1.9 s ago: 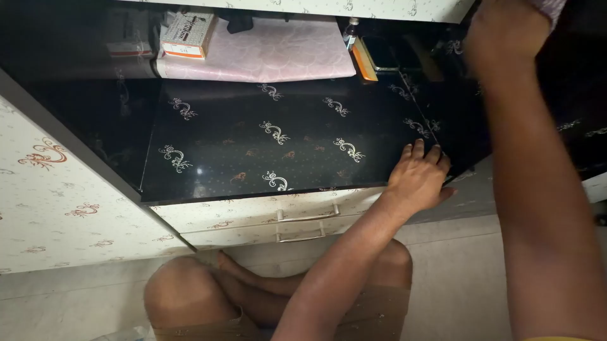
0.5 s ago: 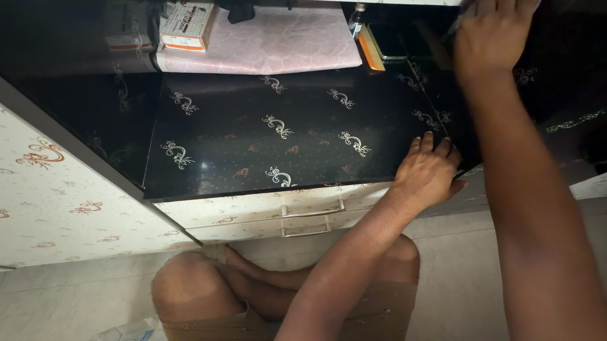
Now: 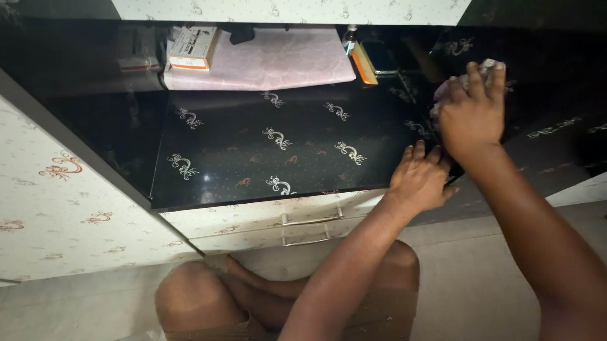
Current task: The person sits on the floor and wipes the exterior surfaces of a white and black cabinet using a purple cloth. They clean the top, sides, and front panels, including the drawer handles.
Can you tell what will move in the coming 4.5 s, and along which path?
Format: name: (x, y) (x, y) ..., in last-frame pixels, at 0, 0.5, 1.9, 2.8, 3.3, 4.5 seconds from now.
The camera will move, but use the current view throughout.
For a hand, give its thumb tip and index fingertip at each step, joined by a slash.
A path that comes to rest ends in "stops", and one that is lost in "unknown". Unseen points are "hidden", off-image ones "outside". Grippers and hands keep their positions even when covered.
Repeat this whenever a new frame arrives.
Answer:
purple patterned cloth: (467, 85) (505, 73) outside outside outside outside
left hand: (454, 191)/(445, 157) (445, 188)/(438, 154) (444, 172)/(433, 143) (451, 171)/(454, 119) (444, 183)/(447, 131) (449, 189)/(459, 134)
right hand: (442, 106)/(451, 88) (485, 104)/(494, 74) (596, 21)/outside outside outside outside

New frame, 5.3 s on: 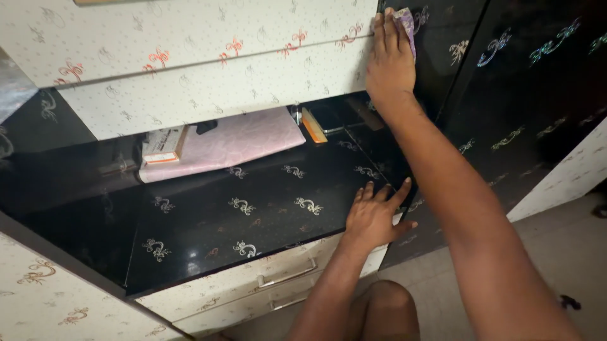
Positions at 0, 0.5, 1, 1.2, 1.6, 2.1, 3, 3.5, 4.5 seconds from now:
purple patterned cloth: (402, 27) (399, 69) (455, 99) (432, 147) (439, 143) (449, 145) (436, 162) (432, 172) hidden
left hand: (413, 227)/(409, 179) (416, 226)/(410, 180) (413, 230)/(409, 183) (414, 229)/(409, 183) (413, 230)/(408, 183) (416, 230)/(409, 183) (418, 232)/(412, 189) (407, 234)/(400, 191) (314, 223)/(295, 195)
right hand: (372, 58)/(380, 32) (371, 97)/(378, 71) (428, 127)/(431, 105) (418, 169)/(413, 142) (432, 168)/(443, 135) (448, 164)/(463, 130) (439, 185)/(437, 155) (431, 191)/(422, 167) (324, 60)/(327, 45)

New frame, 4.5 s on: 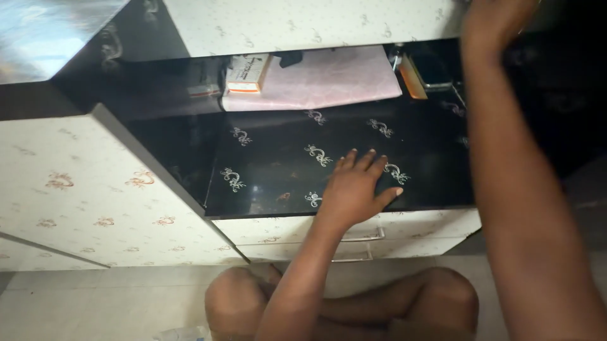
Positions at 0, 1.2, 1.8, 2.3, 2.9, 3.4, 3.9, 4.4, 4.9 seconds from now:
purple patterned cloth: hidden outside outside outside outside (502, 6) (386, 44) (365, 163) (412, 115)
left hand: (398, 192)/(382, 157) (396, 191)/(382, 158) (395, 191)/(381, 158) (395, 190)/(380, 157) (394, 191)/(380, 158) (394, 193)/(379, 160) (396, 190)/(380, 158) (377, 202)/(366, 177) (349, 188)/(339, 163)
right hand: (468, 5)/outside outside outside outside outside (494, 39)/(505, 14) (394, 67)/(390, 49) (378, 168)/(375, 152) (429, 119)/(437, 108)

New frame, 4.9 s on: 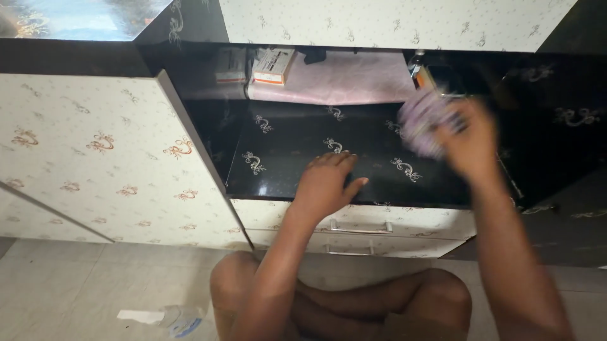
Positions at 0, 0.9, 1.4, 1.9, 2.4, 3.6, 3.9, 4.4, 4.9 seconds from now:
purple patterned cloth: (427, 120) outside outside outside outside (300, 7) outside (350, 12) (508, 15)
left hand: (365, 182)/(355, 158) (364, 181)/(351, 159) (365, 181)/(352, 159) (364, 182)/(350, 159) (360, 182)/(346, 162) (355, 185)/(340, 170) (355, 184)/(344, 161) stops
right hand: (443, 125)/(452, 116) outside outside outside outside (301, 49)/(293, 28) (258, 40)/(242, 20) (356, 52)/(343, 31) (467, 54)/(497, 15)

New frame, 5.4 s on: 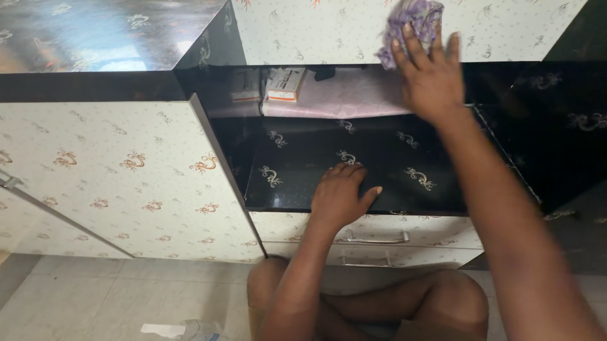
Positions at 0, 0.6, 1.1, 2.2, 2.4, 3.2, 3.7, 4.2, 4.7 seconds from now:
purple patterned cloth: (411, 28) (494, 20) (527, 35) (266, 41) (257, 66) (261, 154) (258, 184) (305, 183) (292, 184)
left hand: (378, 191)/(363, 171) (378, 190)/(363, 171) (378, 190)/(363, 170) (373, 191)/(362, 168) (372, 193)/(362, 168) (370, 194)/(361, 179) (372, 197)/(364, 170) (291, 238)/(288, 228) (287, 236)/(275, 222)
right hand: (407, 75)/(401, 44) (475, 57)/(505, 14) (463, 70)/(520, 36) (280, 73)/(260, 53) (274, 100)/(253, 81) (275, 172)/(261, 164) (278, 204)/(254, 195) (316, 210)/(300, 194) (295, 213)/(285, 196)

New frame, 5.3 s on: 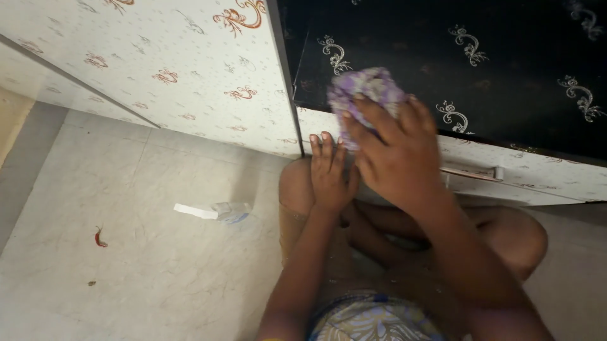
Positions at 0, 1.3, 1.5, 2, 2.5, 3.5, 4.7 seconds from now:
purple patterned cloth: (365, 100) (442, 112) (429, 109) (417, 98) (482, 110) outside (602, 165)
left hand: (354, 162)/(341, 142) (373, 125)/(368, 104) (370, 125)/(364, 104) (374, 126)/(369, 104) (383, 123)/(372, 101) (431, 146)/(428, 122) (430, 145)/(425, 123)
right hand: (358, 150)/(351, 118) (426, 140)/(426, 133) (416, 139)/(416, 126) (404, 129)/(400, 108) (452, 131)/(455, 115) (582, 159)/(579, 150) (574, 170)/(576, 161)

